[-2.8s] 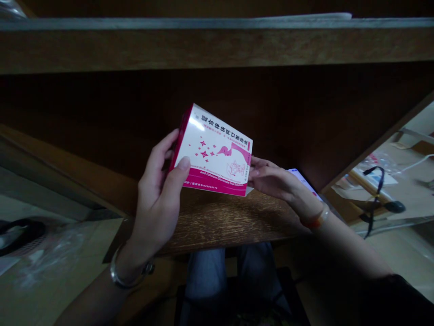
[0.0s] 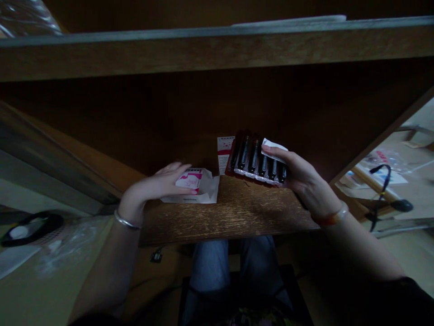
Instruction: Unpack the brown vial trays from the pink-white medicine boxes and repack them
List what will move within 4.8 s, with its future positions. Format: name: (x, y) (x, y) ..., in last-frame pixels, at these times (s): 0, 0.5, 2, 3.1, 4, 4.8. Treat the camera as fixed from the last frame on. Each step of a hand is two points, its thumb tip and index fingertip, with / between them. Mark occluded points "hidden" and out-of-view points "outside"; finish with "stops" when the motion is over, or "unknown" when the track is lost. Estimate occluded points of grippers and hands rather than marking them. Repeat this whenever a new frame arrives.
pink-white medicine box: (188, 185) (174, 186) (165, 185) stops
brown vial tray: (258, 159) (256, 164) (236, 185) stops
folded white leaflet: hidden hidden (268, 177) (280, 185) (270, 180) (270, 180)
left hand: (194, 191)/(189, 168) (187, 196)/(185, 171) (230, 184)/(228, 186) (230, 192)/(229, 186) (223, 177)/(210, 163) (220, 168)/(224, 159)
right hand: (260, 148)/(253, 147) (255, 154)/(250, 152) (272, 187)/(269, 179) (292, 179)/(284, 173) unknown

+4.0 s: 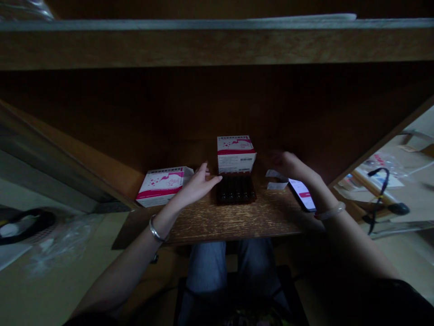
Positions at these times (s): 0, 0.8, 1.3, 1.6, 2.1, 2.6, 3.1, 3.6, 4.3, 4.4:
pink-white medicine box: (236, 149) (235, 148) (238, 143) (246, 129) (235, 126) (221, 146) (199, 139) (214, 156) (225, 170) (228, 173)
left hand: (222, 177)/(209, 163) (220, 168)/(224, 159) (223, 175)/(220, 153) (227, 179)/(222, 149) (213, 160)/(202, 140) (204, 153)/(191, 132) (175, 136)/(168, 123) (207, 168)/(182, 131) (230, 205)/(219, 160) (230, 209)/(223, 163)

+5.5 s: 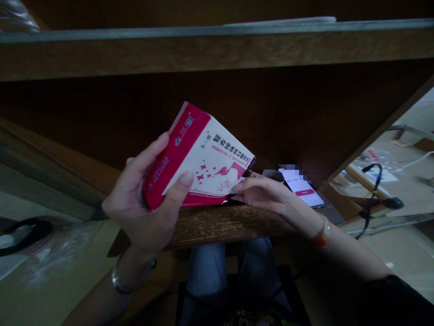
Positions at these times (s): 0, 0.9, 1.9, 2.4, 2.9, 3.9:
pink-white medicine box: (199, 158) (196, 172) (160, 179) (159, 183) (158, 183) (148, 182)
brown vial tray: (247, 172) (240, 180) (242, 161) (244, 161) (244, 162) (235, 180)
folded white leaflet: hidden (240, 179) (256, 160) (258, 159) (256, 163) (251, 167)
left hand: (191, 177)/(166, 137) (221, 205)/(219, 151) (175, 194)/(177, 160) (170, 196)/(172, 164) (181, 199)/(176, 148) (224, 176)/(221, 178)
right hand: (232, 190)/(225, 179) (228, 183)/(225, 172) (244, 161)/(241, 159) (245, 160)/(241, 156) (244, 164)/(244, 164) (239, 169)/(245, 162)

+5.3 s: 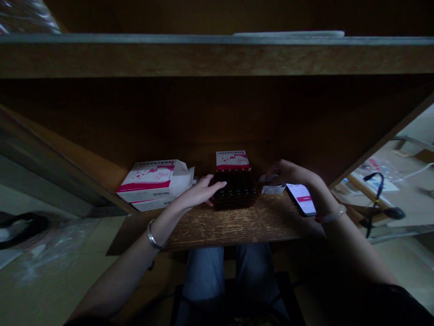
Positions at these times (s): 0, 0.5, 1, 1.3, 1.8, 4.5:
left hand: (227, 184)/(223, 182) (226, 181)/(219, 175) (214, 165)/(216, 162) (216, 167)/(217, 163) (219, 168)/(227, 167) (209, 162)/(210, 156)
right hand: (269, 184)/(265, 182) (278, 181)/(276, 183) (277, 179)/(282, 181) (267, 166)/(267, 168) (250, 161)/(240, 163) (267, 147)/(249, 148)

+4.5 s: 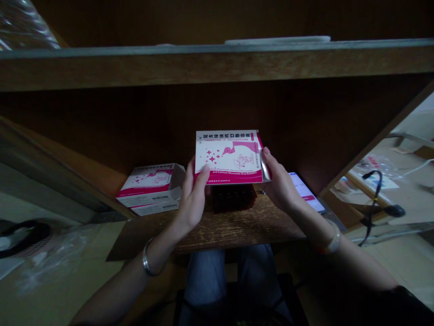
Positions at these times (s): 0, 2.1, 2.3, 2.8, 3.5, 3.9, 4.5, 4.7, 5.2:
pink-white medicine box: (229, 158) hidden (147, 168) (151, 165) (150, 172) (139, 171) stops
brown vial tray: hidden (249, 161) (250, 161) (249, 162) (249, 161) (242, 173) (236, 175) (234, 176) (232, 177)
folded white leaflet: hidden (268, 154) (268, 153) (268, 155) (270, 154) (260, 164) (255, 163) (253, 164) (265, 159)
right hand: (263, 149)/(245, 150) (257, 155)/(253, 153) (257, 156)/(253, 153) (256, 157)/(254, 154) (256, 157)/(252, 156) (248, 169)/(245, 168) (248, 165)/(249, 162) (248, 165)/(250, 163) (262, 159)/(265, 159)

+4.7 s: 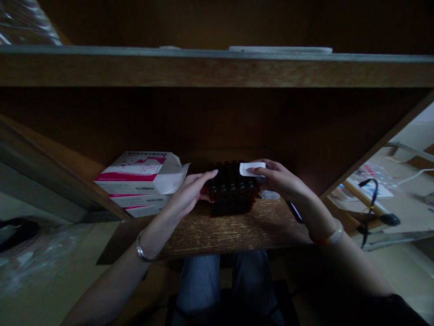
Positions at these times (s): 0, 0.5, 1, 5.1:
folded white leaflet: (252, 168) (265, 164) (268, 178) (263, 185)
left hand: (220, 172)/(220, 180) (221, 171)/(219, 185) (220, 171)/(221, 182) (209, 189)/(202, 174)
right hand: (247, 170)/(249, 167) (261, 164)/(264, 164) (270, 187)/(266, 184) (260, 174)/(254, 168)

